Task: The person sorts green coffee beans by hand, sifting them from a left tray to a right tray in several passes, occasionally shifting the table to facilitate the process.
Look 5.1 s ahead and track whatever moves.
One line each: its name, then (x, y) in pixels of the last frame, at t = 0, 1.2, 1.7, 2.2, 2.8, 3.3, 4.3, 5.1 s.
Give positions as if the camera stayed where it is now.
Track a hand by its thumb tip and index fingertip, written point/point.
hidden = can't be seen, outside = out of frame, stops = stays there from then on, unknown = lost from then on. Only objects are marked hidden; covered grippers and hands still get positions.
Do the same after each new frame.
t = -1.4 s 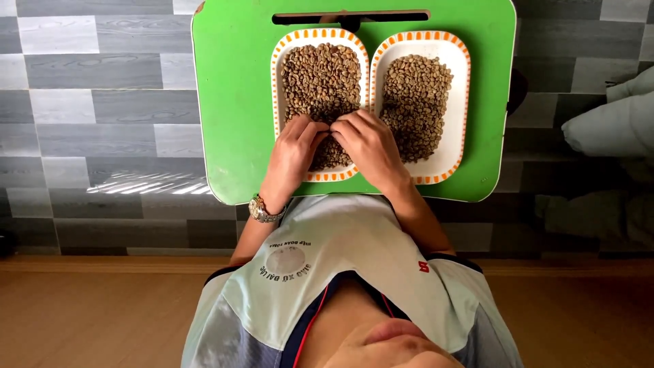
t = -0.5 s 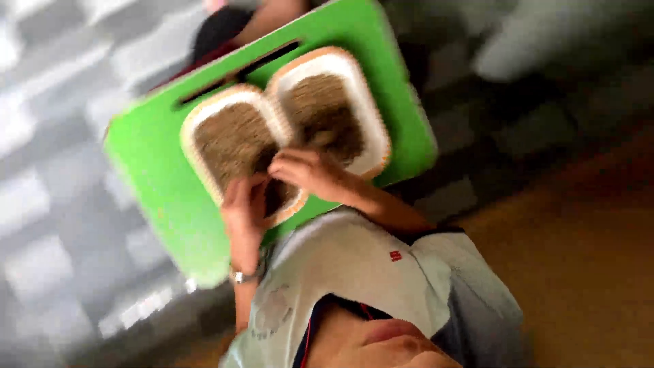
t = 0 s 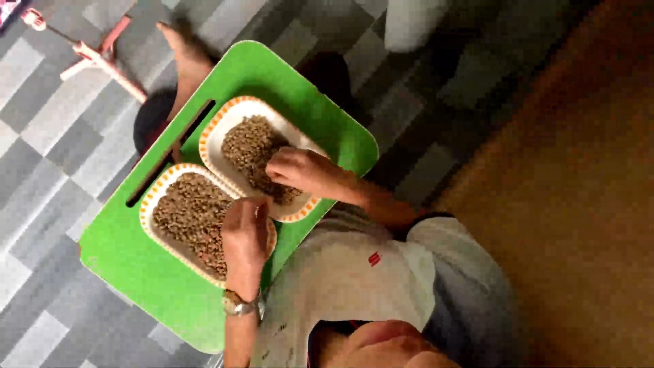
left hand: (264, 201)/(266, 203) (268, 185)/(272, 180) (269, 187)/(280, 179) (268, 188)/(278, 182) (265, 185)/(273, 179) (268, 183)/(275, 179) (244, 193)/(257, 175) (210, 213)/(215, 202)
right hand: (276, 176)/(271, 174) (282, 173)/(278, 170) (282, 172)/(285, 173) (284, 172)/(286, 174) (282, 185)/(283, 182) (282, 185)/(283, 178) (276, 174)/(277, 171) (232, 203)/(220, 196)

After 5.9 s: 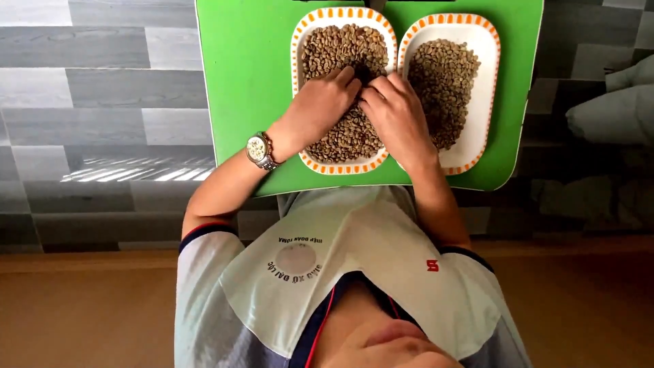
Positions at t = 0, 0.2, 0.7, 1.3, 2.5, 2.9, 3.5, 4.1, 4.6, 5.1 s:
left hand: (342, 91)/(348, 85) (342, 91)/(346, 88) (350, 94)/(347, 92) (362, 98)/(347, 93) (363, 92)/(350, 93) (351, 92)/(348, 83) (358, 96)/(352, 89) (354, 87)/(364, 92) (359, 103)/(365, 103) (378, 102)/(387, 102)
right hand: (366, 99)/(363, 97) (367, 101)/(364, 99) (367, 102)/(366, 99) (370, 101)/(365, 96) (361, 112)/(363, 103) (363, 110)/(362, 107) (370, 108)/(367, 105) (377, 107)/(374, 106) (410, 105)/(409, 106) (413, 106)/(409, 107)

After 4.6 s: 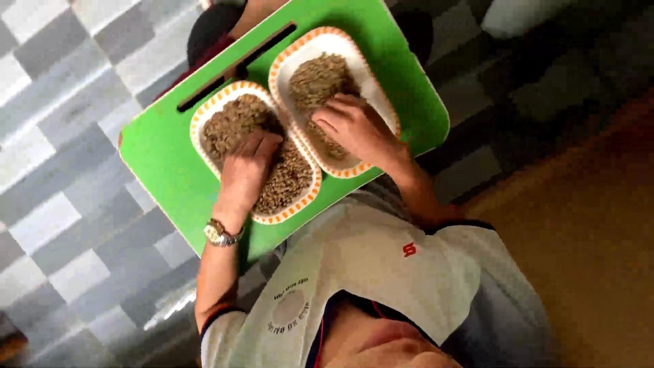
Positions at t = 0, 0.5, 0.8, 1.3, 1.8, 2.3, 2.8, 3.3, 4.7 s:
left hand: (275, 143)/(281, 140) (297, 129)/(304, 125) (306, 123)/(315, 114) (289, 143)/(283, 133) outside (170, 191)/(137, 182) (215, 153)/(211, 138) (223, 152)/(220, 147) (321, 137)/(328, 134)
right hand: (317, 119)/(317, 121) (324, 117)/(321, 120) (329, 120)/(324, 122) (331, 132)/(329, 129) (330, 150)/(323, 144) (306, 153)/(301, 148) (303, 152)/(297, 146) (308, 146)/(305, 139) (328, 144)/(329, 145)

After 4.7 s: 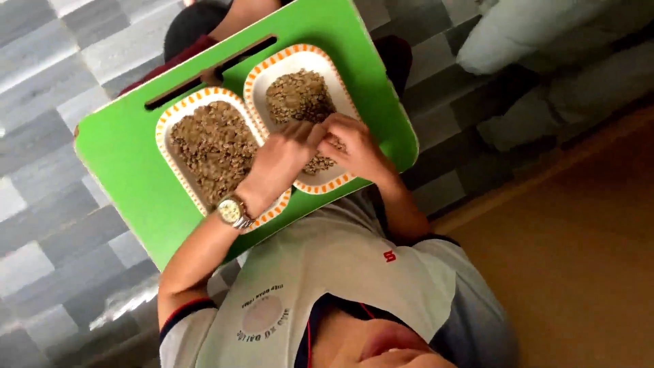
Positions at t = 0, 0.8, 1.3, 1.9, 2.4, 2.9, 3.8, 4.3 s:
left hand: (309, 135)/(317, 133) (235, 133)/(216, 124) (221, 138)/(215, 134) (240, 147)/(226, 149) (268, 159)/(269, 155) (290, 146)/(298, 141) (236, 137)/(230, 127) (237, 144)/(231, 136)
right hand: (316, 143)/(317, 144) (299, 145)/(296, 140) (292, 147)/(288, 140) (287, 147)/(286, 148) (285, 153)/(287, 148) (308, 148)/(310, 143) (300, 152)/(297, 145) (299, 149)/(295, 144)

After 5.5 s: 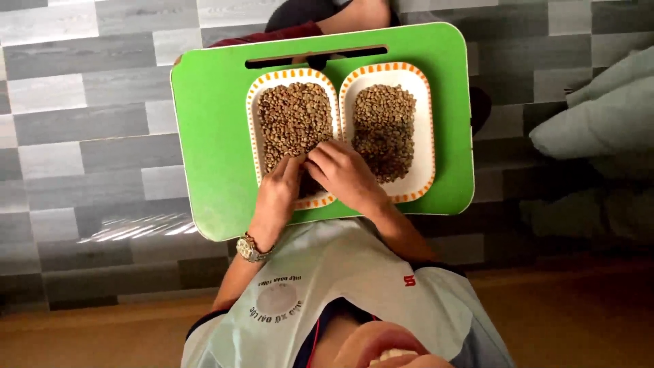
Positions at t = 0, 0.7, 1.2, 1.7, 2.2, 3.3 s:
left hand: (300, 165)/(305, 160) (348, 158)/(347, 157) (372, 154)/(366, 159) (376, 155)/(364, 154) (299, 109)/(277, 95) (295, 120)/(304, 115)
right hand: (308, 160)/(309, 160) (368, 156)/(364, 150) (370, 159)/(373, 150) (371, 158)/(372, 154) (371, 156)/(373, 147) (373, 149)/(375, 146)

